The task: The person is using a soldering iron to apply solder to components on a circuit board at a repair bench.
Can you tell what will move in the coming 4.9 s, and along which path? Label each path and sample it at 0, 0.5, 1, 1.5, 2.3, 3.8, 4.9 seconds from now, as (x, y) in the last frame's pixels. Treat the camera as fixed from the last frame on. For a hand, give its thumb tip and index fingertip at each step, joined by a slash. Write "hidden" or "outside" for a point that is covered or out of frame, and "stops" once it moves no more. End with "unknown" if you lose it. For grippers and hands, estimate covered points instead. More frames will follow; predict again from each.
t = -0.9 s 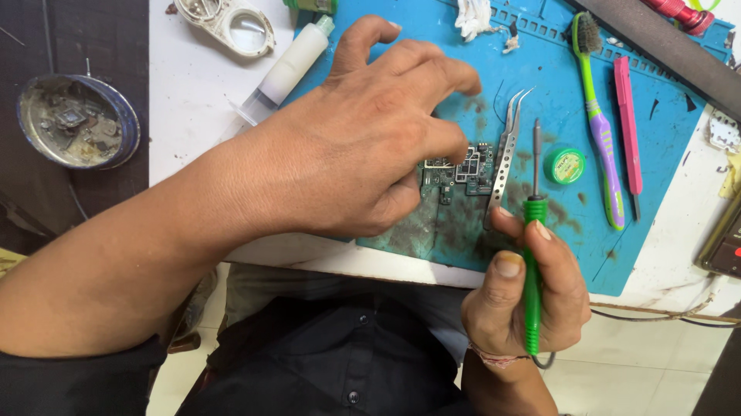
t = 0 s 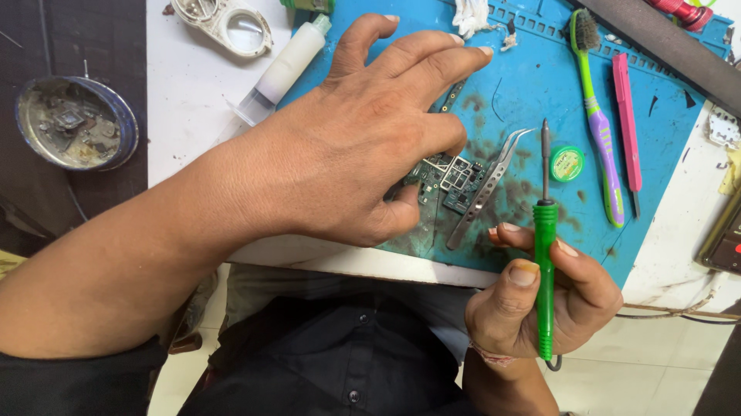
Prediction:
green-handled soldering iron: (545, 237) (536, 241) (500, 260) (490, 249) (488, 247) (529, 211) (593, 246)
phone circuit board: (449, 176) (444, 167) (439, 167) (440, 169) (438, 169) (439, 167) (428, 171)
curved metal tweezers: (487, 187) (487, 187) (487, 187) (487, 187) (487, 187) (480, 191) (544, 163)
left hand: (398, 196)/(436, 147) (411, 192)/(428, 130) (404, 195)/(416, 136) (409, 202)/(419, 134) (413, 198)/(424, 134) (412, 205)/(422, 126) (425, 212)/(423, 110)
right hand: (528, 265)/(561, 257) (525, 263)/(559, 253) (503, 253)/(522, 251) (485, 241)/(505, 235) (481, 238)/(502, 236) (462, 234)/(526, 204) (572, 242)/(623, 214)

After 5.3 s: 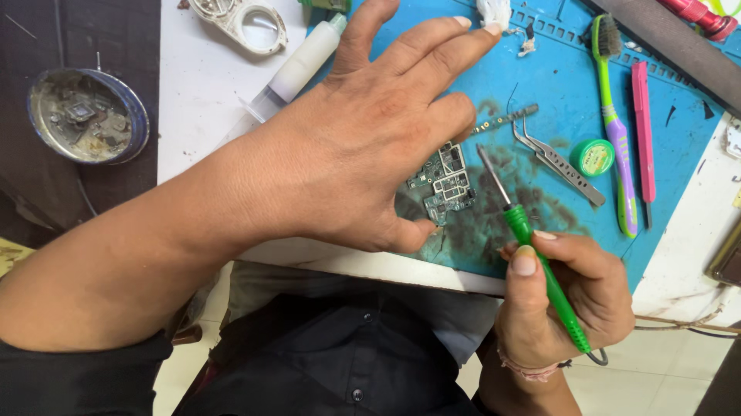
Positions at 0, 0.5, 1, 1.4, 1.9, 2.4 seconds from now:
green-handled soldering iron: (530, 246) (514, 253) (511, 252) (512, 253) (511, 251) (529, 250)
left hand: (424, 229)/(445, 125) (427, 224)/(426, 123) stops
right hand: (534, 247)/(556, 243) (508, 240)/(529, 240) (503, 242)/(522, 239) (503, 243)/(523, 240) (503, 242)/(521, 237) (526, 247)/(546, 245)

